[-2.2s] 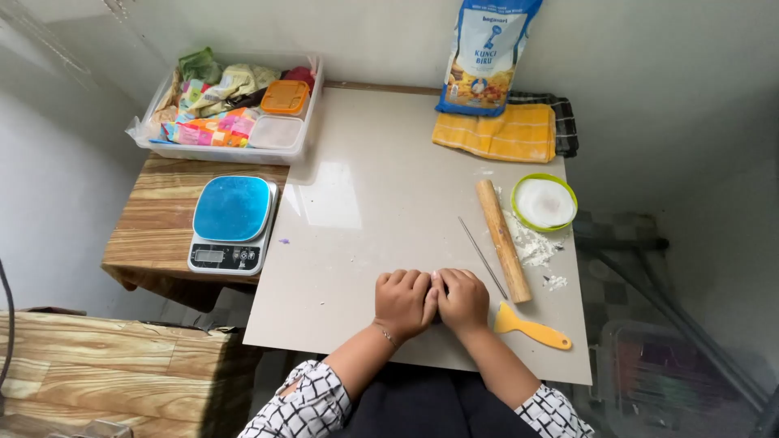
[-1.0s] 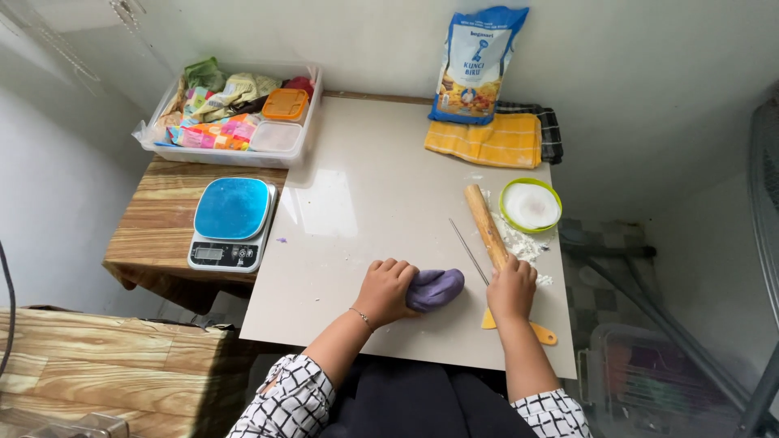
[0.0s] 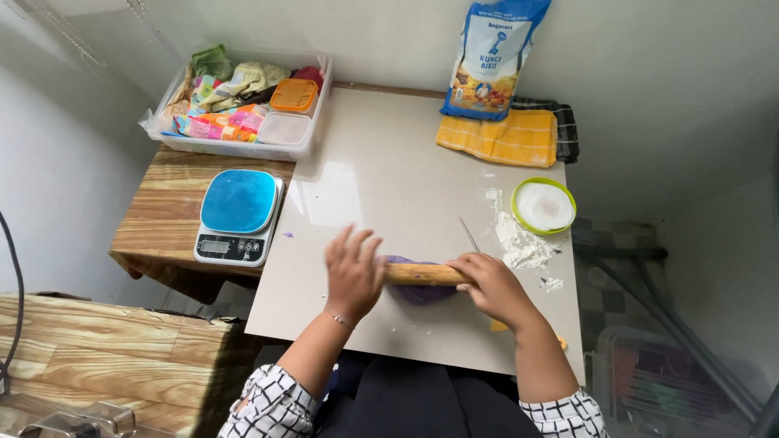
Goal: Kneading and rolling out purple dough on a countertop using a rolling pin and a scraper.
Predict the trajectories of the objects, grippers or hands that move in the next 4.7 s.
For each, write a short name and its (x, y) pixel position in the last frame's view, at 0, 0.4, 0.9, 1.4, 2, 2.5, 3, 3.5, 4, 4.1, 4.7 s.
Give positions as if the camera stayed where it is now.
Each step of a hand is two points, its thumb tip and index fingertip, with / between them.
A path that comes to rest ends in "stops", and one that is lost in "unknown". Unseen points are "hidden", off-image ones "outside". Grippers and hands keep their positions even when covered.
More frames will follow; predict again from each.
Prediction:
wooden rolling pin: (420, 275) (427, 273) (422, 267) (422, 273) (420, 290) (418, 298) (420, 281) (421, 258) (422, 260) (421, 268) (419, 303)
left hand: (383, 257)/(380, 240) (402, 250)/(394, 222) (410, 235)/(401, 216) (409, 242)/(396, 226) (398, 264)/(394, 241) (394, 278)/(390, 249) (402, 251)/(392, 232) (406, 221)/(398, 210) (405, 225)/(395, 213) (405, 236)/(395, 222) (392, 288)/(381, 260)
right hand: (457, 285)/(447, 265) (462, 261)/(457, 253) (452, 256)/(454, 237) (451, 262)/(456, 241) (446, 283)/(451, 254) (443, 294)/(449, 264) (446, 264)/(452, 236) (447, 233)/(455, 208) (444, 238)/(457, 207) (446, 249)/(455, 218) (441, 306)/(449, 274)

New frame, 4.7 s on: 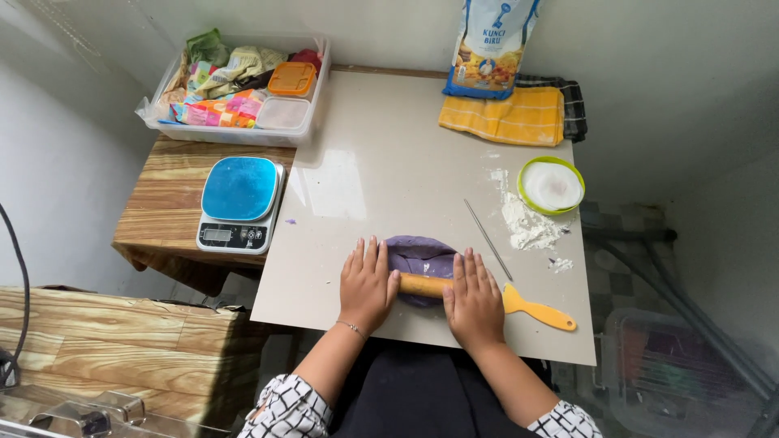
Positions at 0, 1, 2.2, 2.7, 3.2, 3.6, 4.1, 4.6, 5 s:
wooden rolling pin: (425, 286) (428, 251) (423, 236) (428, 260) (423, 244) (422, 255) (419, 281) (421, 263) (422, 242)
left hand: (397, 272)/(385, 244) (404, 218)/(393, 195) (423, 308)/(428, 280) (397, 249)/(389, 225) (402, 215)/(391, 189) (404, 235)/(392, 213) (397, 279)/(386, 248) (400, 248)/(386, 220) (403, 204)/(389, 183)
right hand: (447, 289)/(455, 257) (451, 226)/(462, 195) (424, 216)/(427, 201) (437, 258)/(441, 237) (445, 217)/(457, 197) (447, 242)/(453, 221) (444, 294)/(451, 266) (453, 235)/(470, 208) (453, 200)/(470, 176)

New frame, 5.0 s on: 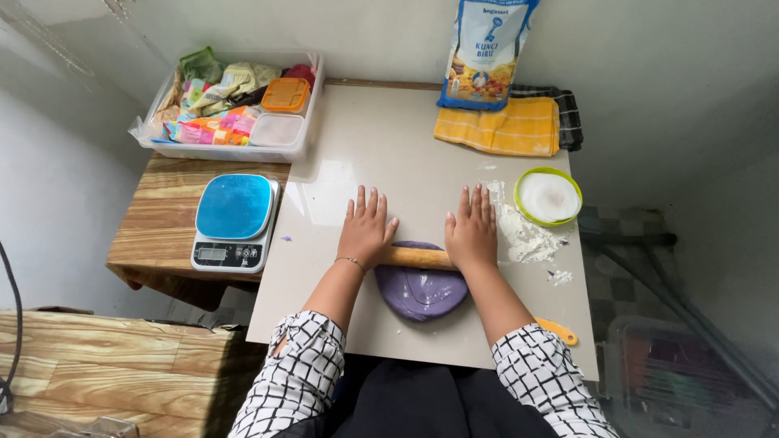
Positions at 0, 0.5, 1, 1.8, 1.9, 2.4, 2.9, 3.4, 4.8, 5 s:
wooden rolling pin: (419, 258) (418, 275) (419, 312) (427, 271) (428, 267) (424, 272) (421, 286) (418, 302) (417, 303) (417, 312)
left hand: (399, 220)/(385, 198) (394, 256)/(385, 232) (392, 325)/(379, 289) (408, 240)/(393, 217) (411, 230)/(395, 209) (406, 244)/(394, 228) (397, 271)/(383, 248) (391, 306)/(371, 282) (400, 309)/(386, 274) (398, 330)/(384, 295)
right hand: (449, 215)/(466, 190) (445, 253)/(467, 230) (445, 328)/(462, 295) (457, 244)/(476, 218) (459, 234)/(477, 210) (449, 250)/(469, 226) (447, 280)/(461, 254) (450, 287)/(467, 262) (441, 302)/(457, 271) (440, 325)/(458, 289)

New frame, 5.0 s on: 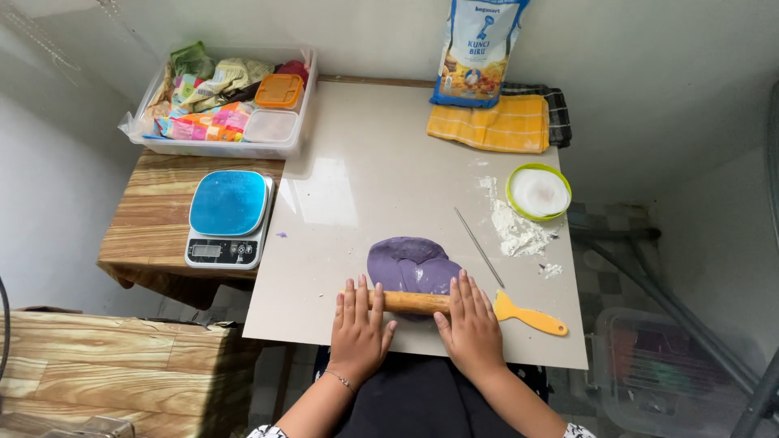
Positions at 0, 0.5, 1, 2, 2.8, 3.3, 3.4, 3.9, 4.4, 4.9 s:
wooden rolling pin: (413, 303) (416, 274) (417, 264) (409, 280) (404, 234) (406, 244) (406, 246) (406, 272) (409, 295) (406, 261)
left hand: (395, 321)/(381, 286) (398, 256)/(386, 233) (395, 239)/(388, 223) (391, 275)/(367, 251) (378, 196)/(370, 182) (387, 217)/(376, 201) (388, 222)/(377, 206) (390, 275)/(378, 247) (384, 318)/(378, 291) (388, 229)/(379, 207)
right hand: (436, 315)/(453, 280) (440, 256)/(456, 231) (440, 245)/(456, 218) (428, 267)/(441, 236) (420, 182)/(430, 160) (422, 209)/(436, 186) (422, 213)/(435, 190) (430, 263)/(435, 237) (441, 298)/(439, 279) (429, 233)/(435, 206)

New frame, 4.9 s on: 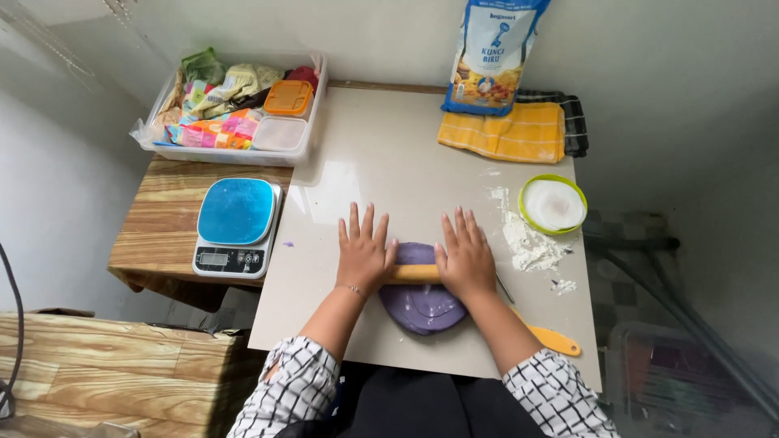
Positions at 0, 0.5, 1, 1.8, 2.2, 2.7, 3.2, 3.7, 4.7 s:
wooden rolling pin: (414, 274) (413, 257) (414, 274) (420, 325) (416, 321) (425, 282) (426, 279) (419, 316) (424, 283)
left hand: (396, 240)/(386, 217) (387, 205)/(378, 193) (393, 239)/(382, 220) (389, 332)/(389, 303) (389, 325)/(385, 294) (406, 243)/(395, 221) (407, 249)/(398, 225) (397, 320)/(387, 294) (406, 254)/(391, 233)
right hand: (438, 245)/(444, 218) (438, 212)/(451, 186) (435, 249)/(453, 217) (449, 346)/(459, 319) (453, 317)/(468, 294) (459, 248)/(479, 221) (455, 247)/(471, 222) (448, 314)/(450, 284) (453, 253)/(465, 225)

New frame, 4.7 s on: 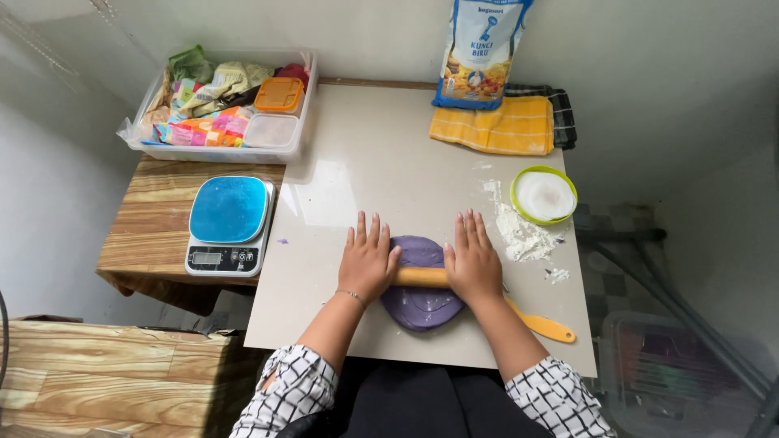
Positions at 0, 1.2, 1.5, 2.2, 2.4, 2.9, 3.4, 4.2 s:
wooden rolling pin: (420, 277) (415, 320) (417, 298) (419, 276) (419, 286) (413, 312) (414, 276) (411, 250)
left hand: (402, 249)/(386, 228) (393, 345)/(382, 307) (399, 295)/(387, 263) (403, 249)/(386, 230) (399, 269)/(383, 245) (396, 330)/(380, 296) (397, 257)/(383, 235) (398, 206)/(387, 192)
right hand: (448, 246)/(459, 218) (441, 338)/(450, 302) (441, 293)/(454, 261) (448, 255)/(459, 231) (448, 275)/(453, 249) (437, 333)/(446, 299) (439, 257)/(452, 228) (437, 215)/(451, 188)

